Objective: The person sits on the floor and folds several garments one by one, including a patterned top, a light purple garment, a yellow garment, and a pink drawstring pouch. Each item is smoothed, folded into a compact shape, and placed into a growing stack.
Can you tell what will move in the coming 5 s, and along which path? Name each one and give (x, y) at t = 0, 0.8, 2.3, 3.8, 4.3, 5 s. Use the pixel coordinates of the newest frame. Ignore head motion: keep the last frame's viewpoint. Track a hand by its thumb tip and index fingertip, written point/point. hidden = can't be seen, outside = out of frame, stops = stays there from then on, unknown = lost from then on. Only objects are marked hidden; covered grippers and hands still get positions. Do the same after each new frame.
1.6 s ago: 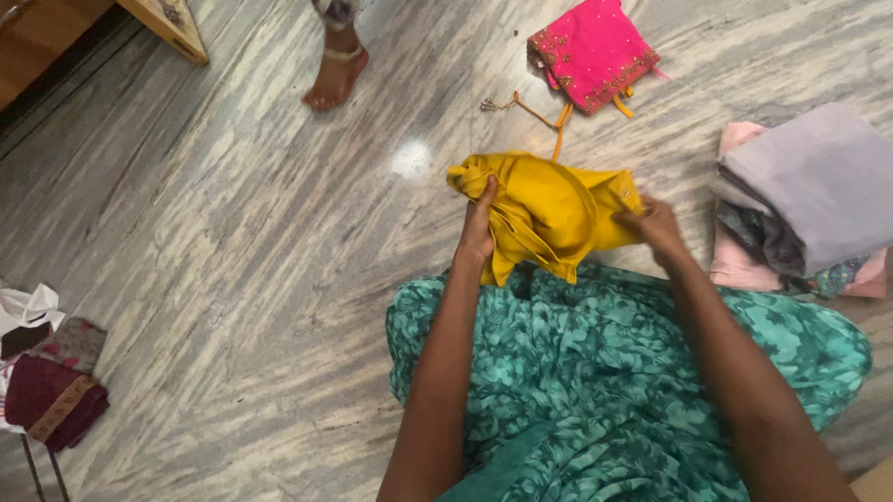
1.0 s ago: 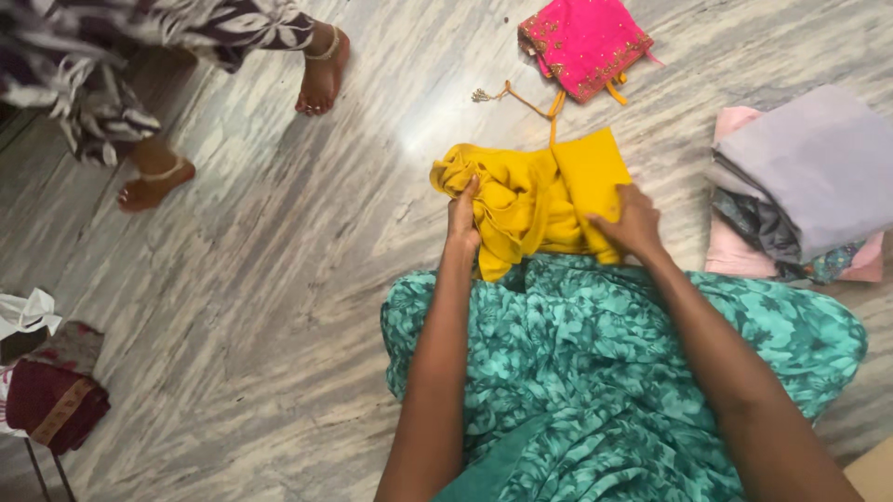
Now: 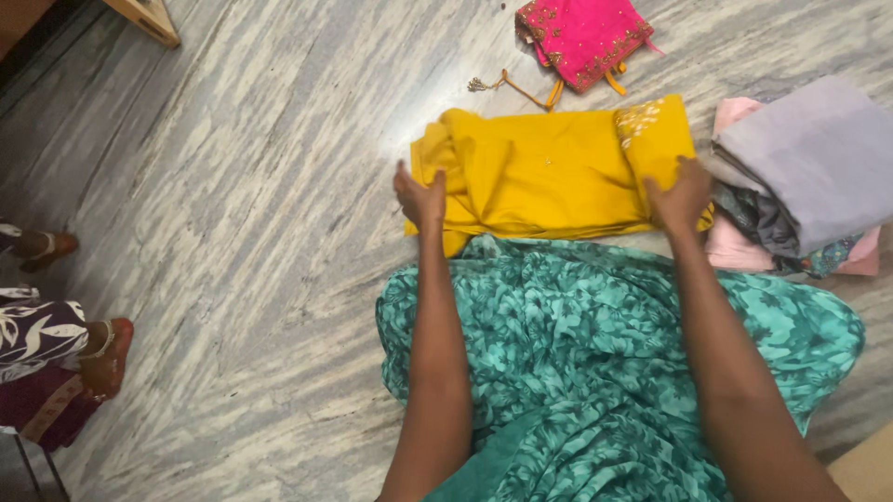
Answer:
yellow embroidered garment: (555, 172) (567, 169) (572, 167) (552, 172) (565, 172) (577, 170)
left hand: (441, 170)/(398, 160) (473, 208)/(457, 210) (465, 192)/(420, 208) (437, 224)/(428, 230) (424, 183)/(427, 183) (401, 149)/(374, 146)
right hand: (644, 177)/(679, 153) (714, 161)/(722, 147) (708, 163)/(711, 154) (705, 173)/(701, 147) (738, 164)/(725, 157) (748, 163)/(734, 152)

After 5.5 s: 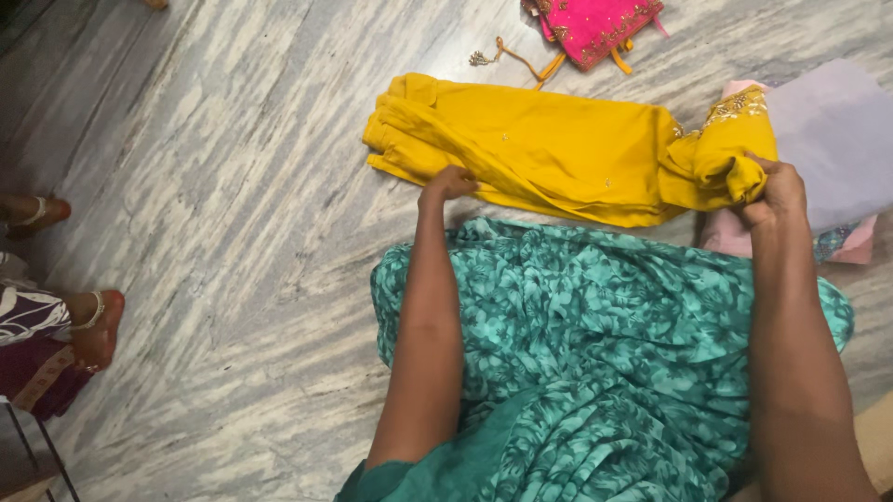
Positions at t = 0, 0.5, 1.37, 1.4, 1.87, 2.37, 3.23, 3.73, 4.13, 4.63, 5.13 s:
yellow embroidered garment: (575, 153) (537, 146) (605, 142) (622, 139) (647, 146) (646, 144) (627, 143) (620, 150) (618, 153) (614, 156) (527, 165)
left hand: (479, 184)/(471, 170) (530, 170)/(523, 161) (542, 189)/(541, 152) (532, 192)/(532, 154) (507, 208)/(500, 191) (508, 192)/(496, 157) (442, 183)/(421, 175) (434, 167)/(435, 144) (415, 185)/(388, 169) (458, 159)/(434, 149) (447, 144)/(448, 149)
right hand: (750, 150)/(737, 142) (682, 158)/(670, 138) (775, 127)/(768, 110) (836, 111)/(816, 100) outside (789, 131)/(866, 110) unknown

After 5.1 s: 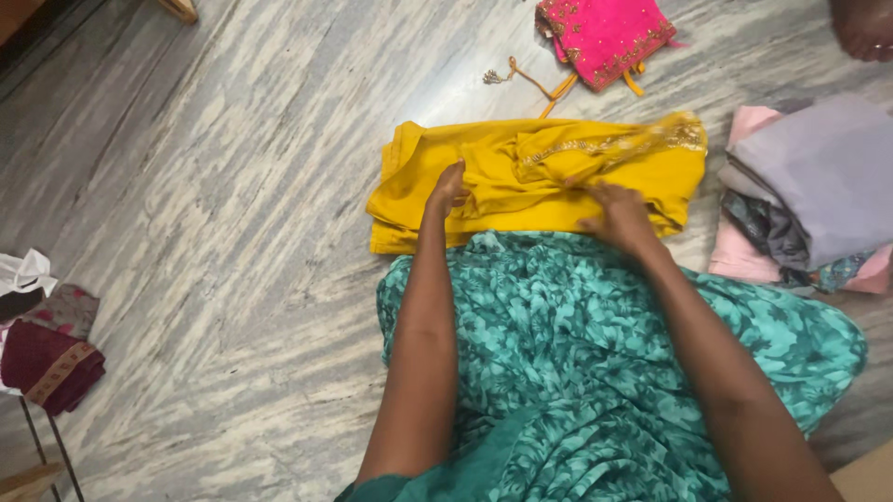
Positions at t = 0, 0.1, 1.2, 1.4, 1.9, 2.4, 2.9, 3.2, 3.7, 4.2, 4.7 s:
yellow embroidered garment: (541, 181) (539, 181) (538, 180) (533, 180) (535, 179) (536, 181) (515, 170) (513, 172) (538, 167) (544, 178) (538, 182)
left hand: (463, 160)/(464, 164) (469, 162)/(454, 162) (491, 198)/(477, 179) (491, 198)/(481, 178) (493, 198)/(484, 179) (508, 192)/(512, 169) (569, 230)/(580, 207) (566, 226)/(571, 200) (551, 179)/(545, 162) (539, 169)/(537, 133) (509, 199)/(512, 192)
right hand: (583, 220)/(592, 186) (622, 190)/(646, 170) (660, 186)/(692, 170) (649, 187)/(687, 162) (592, 195)/(609, 162) (663, 164)/(634, 151) (731, 146)/(660, 134) (757, 146)/(676, 127) (698, 151)/(676, 123) (551, 238)/(543, 219) (586, 223)/(585, 212)

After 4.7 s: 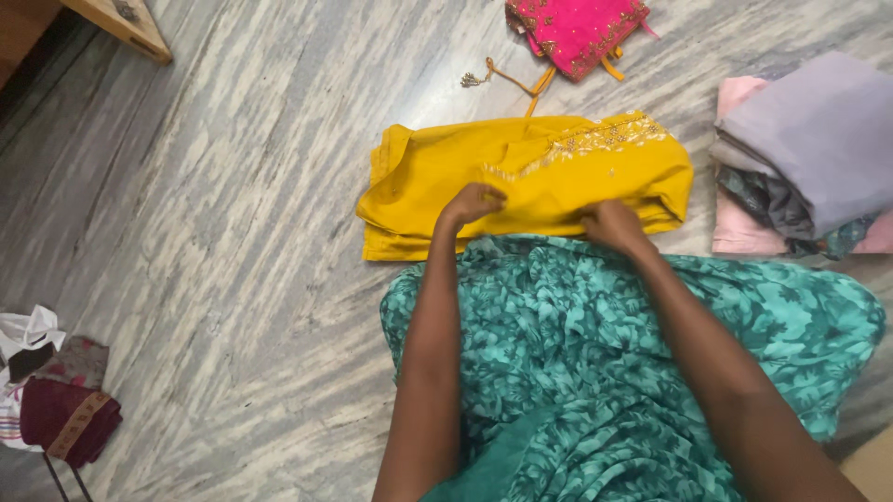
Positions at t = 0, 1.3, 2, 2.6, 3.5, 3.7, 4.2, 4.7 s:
yellow embroidered garment: (530, 184) (613, 169) (564, 172) (614, 157) (564, 167) (569, 163) (857, 74) (866, 103)
left hand: (503, 205)/(505, 197) (510, 197)/(484, 162) (501, 197)/(475, 165) (502, 193)/(476, 168) (529, 199)/(513, 176) (524, 190)/(515, 173) (524, 186)/(512, 177) (526, 193)/(512, 183)
right hand: (584, 220)/(582, 209) (736, 129)/(769, 104) (633, 180)/(637, 175) (673, 152)/(695, 134) (593, 182)/(588, 181) (600, 174)/(596, 159) (818, 130)/(848, 108) (830, 147)/(875, 139)

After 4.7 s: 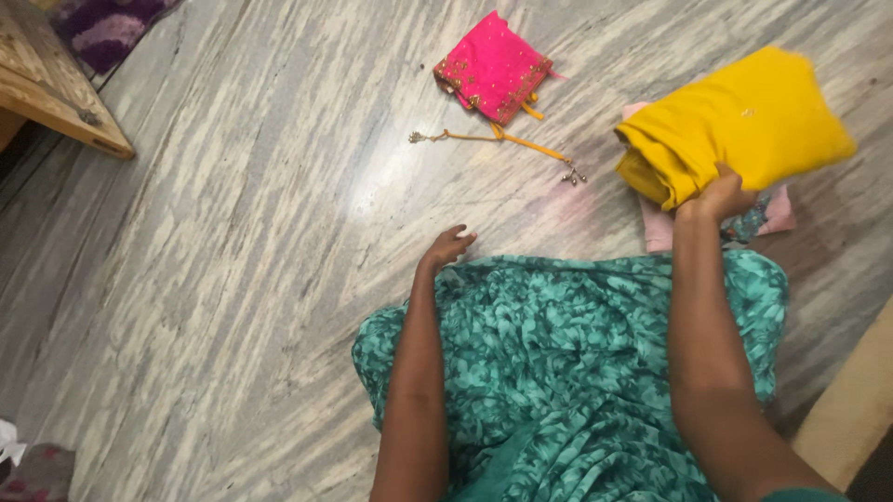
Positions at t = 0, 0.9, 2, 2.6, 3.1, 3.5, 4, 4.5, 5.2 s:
yellow embroidered garment: (737, 125) (732, 126) (706, 151) stops
pink embroidered garment with drawstrings: (493, 70) (493, 70) (481, 127) (502, 271) (492, 227) (457, 199) (478, 216) (522, 219) (528, 215)
left hand: (477, 233)/(464, 226) (463, 253)/(446, 228) (471, 262)/(438, 215) (505, 279)/(509, 245) (486, 237)/(474, 214) (427, 212)/(436, 199) (423, 226)/(441, 210) (477, 227)/(497, 215) (490, 239)/(461, 211)
right hand: (718, 163)/(751, 152) (692, 156)/(728, 143) (475, 284)/(477, 281) (494, 396)/(485, 375) outside outside (530, 262)/(548, 221) (553, 243)/(547, 227) (573, 218)/(578, 209)

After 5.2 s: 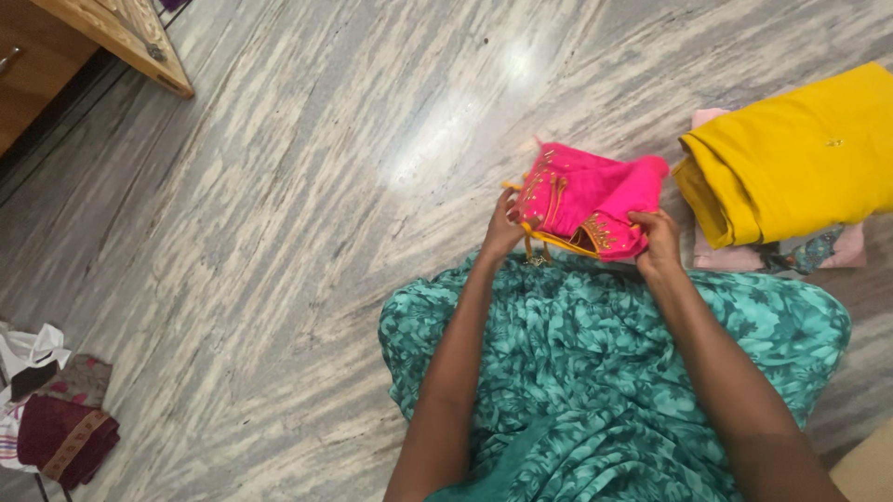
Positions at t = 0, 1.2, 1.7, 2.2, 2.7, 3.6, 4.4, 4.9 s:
pink embroidered garment with drawstrings: (589, 204) (586, 246) (585, 216) (498, 265) (469, 306) (441, 368) (462, 401) (485, 381)
left hand: (541, 222)/(515, 189) (547, 217)/(543, 206) (540, 215)/(538, 203) (426, 285)/(408, 242) (402, 347)/(383, 315) (370, 422)/(321, 375) outside/(334, 409) outside/(365, 392)
right hand: (634, 214)/(640, 205) (626, 252)/(601, 224) (697, 200)/(632, 183) (606, 290)/(605, 212) (570, 313)/(561, 295) (577, 317)/(567, 304) (624, 351)/(616, 329) (665, 338)/(657, 306)

